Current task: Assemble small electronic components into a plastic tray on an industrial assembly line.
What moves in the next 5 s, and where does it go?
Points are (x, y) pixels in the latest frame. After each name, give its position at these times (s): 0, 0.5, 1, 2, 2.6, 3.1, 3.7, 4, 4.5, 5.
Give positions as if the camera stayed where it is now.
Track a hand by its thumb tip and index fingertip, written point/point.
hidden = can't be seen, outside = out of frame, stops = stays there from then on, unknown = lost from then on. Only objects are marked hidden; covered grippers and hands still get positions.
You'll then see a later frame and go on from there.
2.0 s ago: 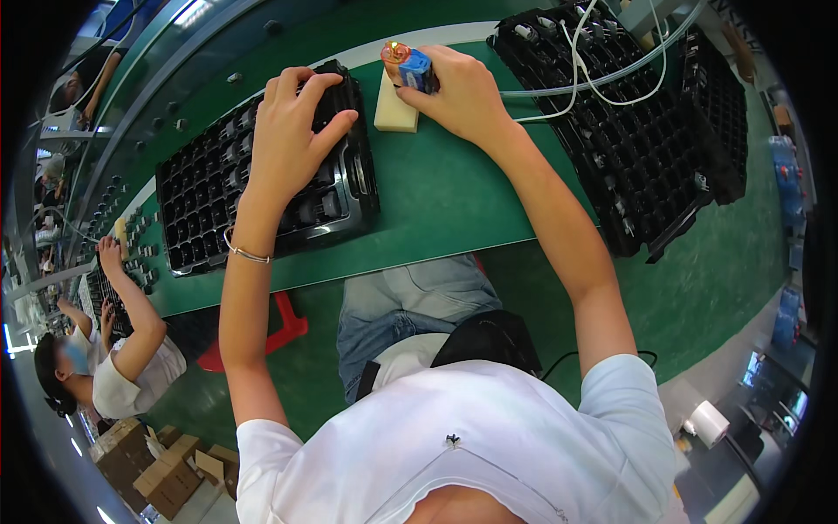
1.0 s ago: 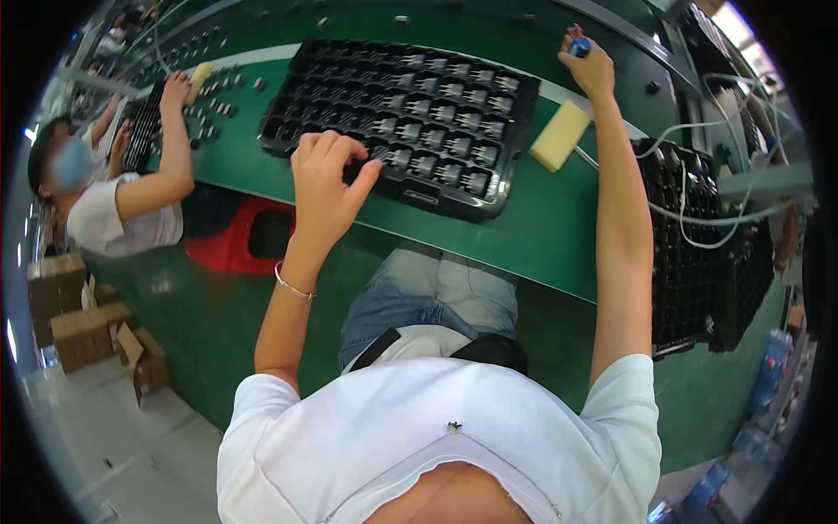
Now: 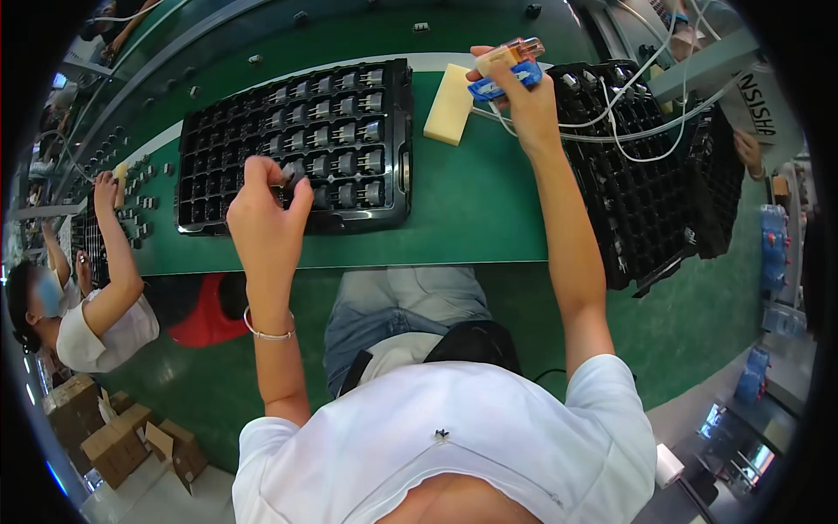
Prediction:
blue and orange handheld tester with cable: (507, 71) (465, 102) (455, 109) (468, 91) (470, 79) (451, 17) (415, 102) (429, 93) (501, 72) (486, 60)
small gray plug component: (292, 174) (423, 122) (428, 125) hidden hidden hidden (450, 29) (450, 29) hidden hidden
small gray plug component: hidden hidden hidden hidden (258, 168) (338, 172) (373, 136) (390, 121) hidden hidden
left hand: (302, 183)/(275, 176) (423, 137)/(418, 110) (436, 133)/(413, 106) (274, 170)/(254, 184) (269, 171)/(254, 165) (325, 170)/(338, 160) (378, 141)/(367, 125) (397, 128)/(385, 107) (363, 156)/(330, 165) unknown
right hand: (487, 67)/(477, 54) (462, 91)/(438, 83) (457, 97)/(427, 99) (456, 106)/(469, 81) (456, 93)/(465, 68) (447, 29)/(458, 20) (393, 113)/(392, 97) (416, 102)/(403, 91) (496, 72)/(490, 53) (487, 57)/(473, 47)

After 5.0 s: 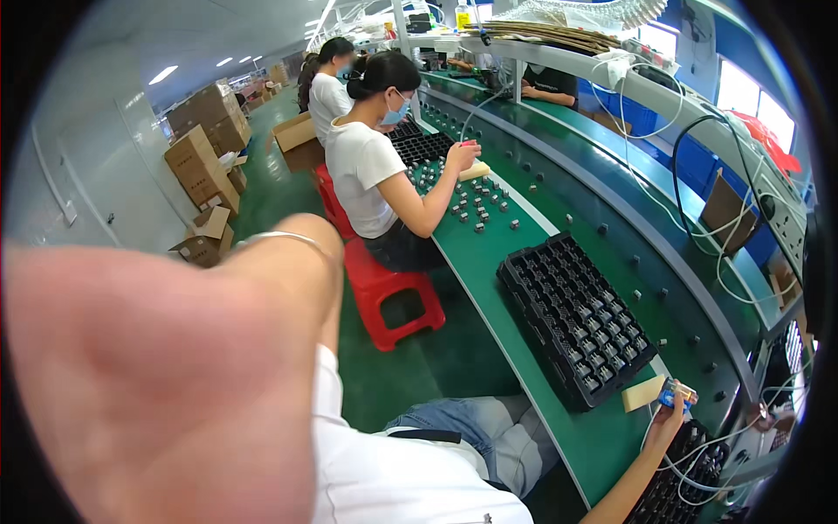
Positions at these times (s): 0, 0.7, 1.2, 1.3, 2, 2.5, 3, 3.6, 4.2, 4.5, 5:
blue and orange handheld tester with cable: (677, 396) (677, 407) (679, 410) (678, 413) (667, 420) (660, 413) (665, 414) (668, 404) (666, 402) (660, 397) (661, 396)
left hand: outside/(133, 478) (175, 445)/(119, 322) (427, 415)/(396, 290) (469, 392)/(443, 273) (548, 331)/(547, 323) (561, 341)/(559, 328) (565, 334)/(569, 317) (564, 310)/(563, 305) (576, 334)/(566, 324) (576, 330)/(569, 323) (580, 326)/(580, 314)
right hand: (679, 394)/(680, 383) (677, 404)/(680, 393) (679, 407)/(685, 397) (678, 409)/(683, 399) (660, 412)/(668, 411) (654, 408)/(664, 406) (657, 406)/(669, 402) (656, 397)/(669, 398) (654, 399)/(671, 398) (647, 399)/(666, 396) (648, 398)/(665, 394)

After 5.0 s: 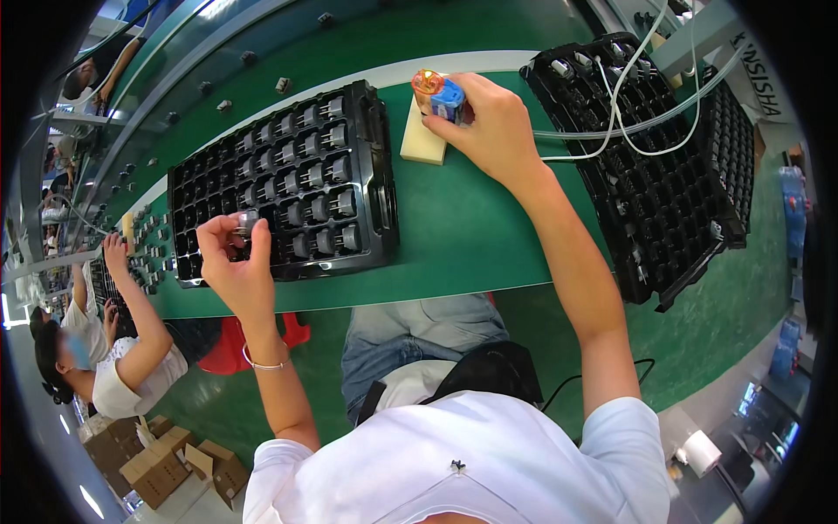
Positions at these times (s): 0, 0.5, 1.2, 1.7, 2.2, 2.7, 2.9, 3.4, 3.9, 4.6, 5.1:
blue and orange handheld tester with cable: (440, 94) (437, 32) (375, 47) (413, 209) (451, 116) (448, 92) (446, 91) (445, 89) (429, 5) (419, 2) (392, 73)
small gray plug component: (246, 223) (256, 269) (261, 259) (356, 260) (403, 149) hidden hidden hidden hidden hidden (350, 46)
small gray plug component: hidden hidden hidden hidden hidden hidden hidden (252, 176) (329, 188) (332, 177) (334, 170)
left hand: (257, 219)/(238, 221) (276, 265)/(260, 247) (286, 258)/(266, 241) (378, 268)/(357, 238) (300, 213)/(268, 218) (262, 177)/(242, 195) (255, 179)/(239, 194) (267, 178)/(246, 181) (332, 194)/(327, 175) (345, 192)/(331, 166) (345, 189)/(326, 167)
right hand: (429, 119)/(443, 84) (415, 41)/(433, 32) (342, 59)/(358, 64) (399, 216)/(385, 195) (427, 143)/(433, 94) (428, 113)/(446, 79) (428, 115)/(446, 83) (430, 114)/(444, 86) (412, 23)/(430, 12) (403, 18)/(423, 6) (370, 77)/(368, 71)

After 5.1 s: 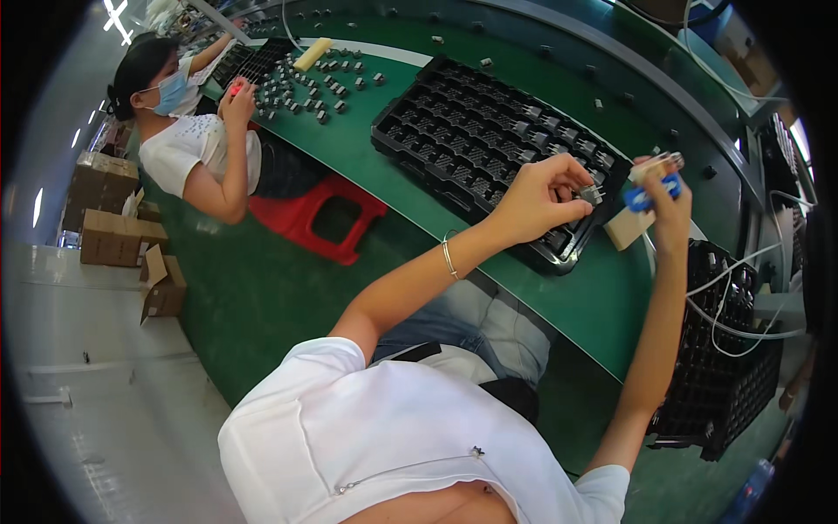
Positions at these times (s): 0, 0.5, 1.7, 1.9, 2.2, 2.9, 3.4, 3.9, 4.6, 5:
blue and orange handheld tester with cable: (653, 182) (636, 223) (653, 219) (654, 218) (656, 217) (677, 227) (678, 228) (668, 227) (653, 215) (656, 214)
small gray plug component: (591, 196) (608, 226) hidden hidden hidden (658, 217) (650, 218) (647, 219) hidden hidden
left hand: (588, 213)/(585, 189) (609, 240)/(609, 214) (528, 158)/(500, 147) (525, 150)/(499, 141) (522, 150)/(501, 140) (658, 224)/(654, 213) (656, 212)/(650, 206) (658, 218)/(653, 209) (508, 182)/(498, 175) (514, 187)/(504, 180)
right hand: (647, 173)/(639, 163) (633, 218)/(621, 200) (634, 220)/(656, 207) (634, 221)/(656, 208) (635, 220)/(653, 213) (672, 223)/(667, 209) (678, 224)/(670, 211) (670, 225)/(656, 212) (637, 219)/(658, 214) (640, 220)/(659, 213)

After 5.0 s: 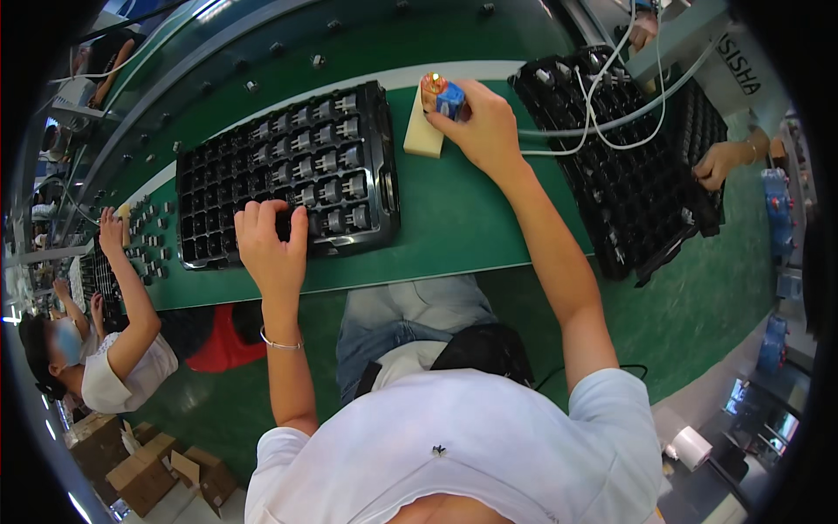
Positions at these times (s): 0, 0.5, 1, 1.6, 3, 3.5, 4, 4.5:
blue and orange handheld tester with cable: (444, 96) (424, 19) (400, 30) (509, 67) (475, 96) (466, 96) (472, 88) (459, 103)
small gray plug component: hidden hidden hidden hidden hidden hidden (311, 112) (429, 121)
left hand: (296, 209)/(284, 212) (304, 213)/(289, 212) (310, 213)/(291, 211) (308, 209)/(291, 210) (281, 144)/(257, 157) (270, 147)/(254, 155) (327, 120)/(304, 109) (436, 119)/(419, 108)
right hand: (432, 116)/(447, 91) (407, 35)/(424, 27) (398, 47)/(410, 40) (489, 60)/(499, 46) (449, 101)/(461, 79) (441, 99)/(454, 77) (456, 91)/(459, 69) (454, 96)/(444, 83)

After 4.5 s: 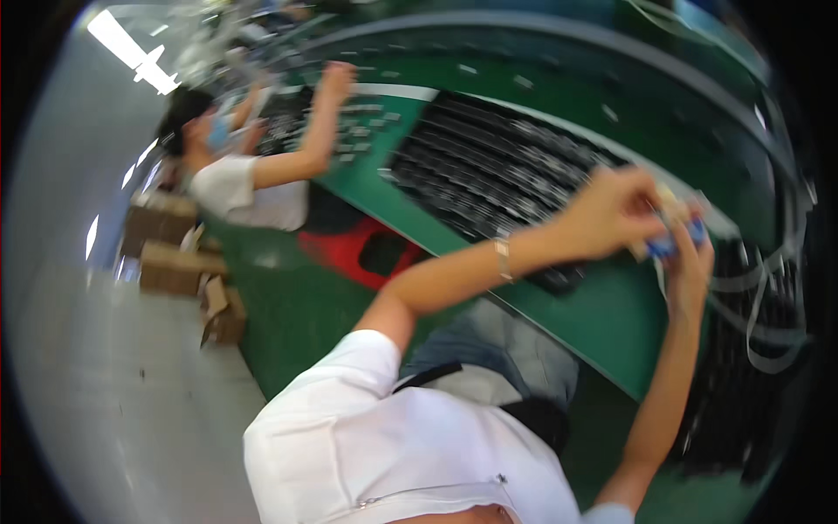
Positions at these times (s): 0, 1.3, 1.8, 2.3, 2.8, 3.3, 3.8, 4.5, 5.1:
blue and orange handheld tester with cable: (676, 225) (685, 215) (665, 214) (659, 209) (678, 212) (671, 126) (667, 153) (627, 210) (679, 224)
small gray plug component: (651, 224) (662, 209) hidden hidden hidden hidden (634, 129) stops
small gray plug component: hidden hidden hidden hidden hidden (513, 174) (520, 155) (590, 212) hidden
left hand: (661, 228)/(653, 210) (621, 221)/(618, 191) (517, 217)/(497, 204) (520, 200)/(497, 194) (525, 180)/(499, 176) (526, 174)/(502, 175) (524, 161)/(525, 145) (592, 227)/(586, 203) (534, 132)/(497, 129)
right hand: (677, 217)/(674, 200) (682, 210)/(675, 199) (649, 221)/(669, 208) (643, 218)/(665, 204) (658, 213)/(676, 197) (657, 133)/(671, 133) (649, 144)/(655, 144) (627, 197)/(610, 189) (670, 219)/(686, 208)

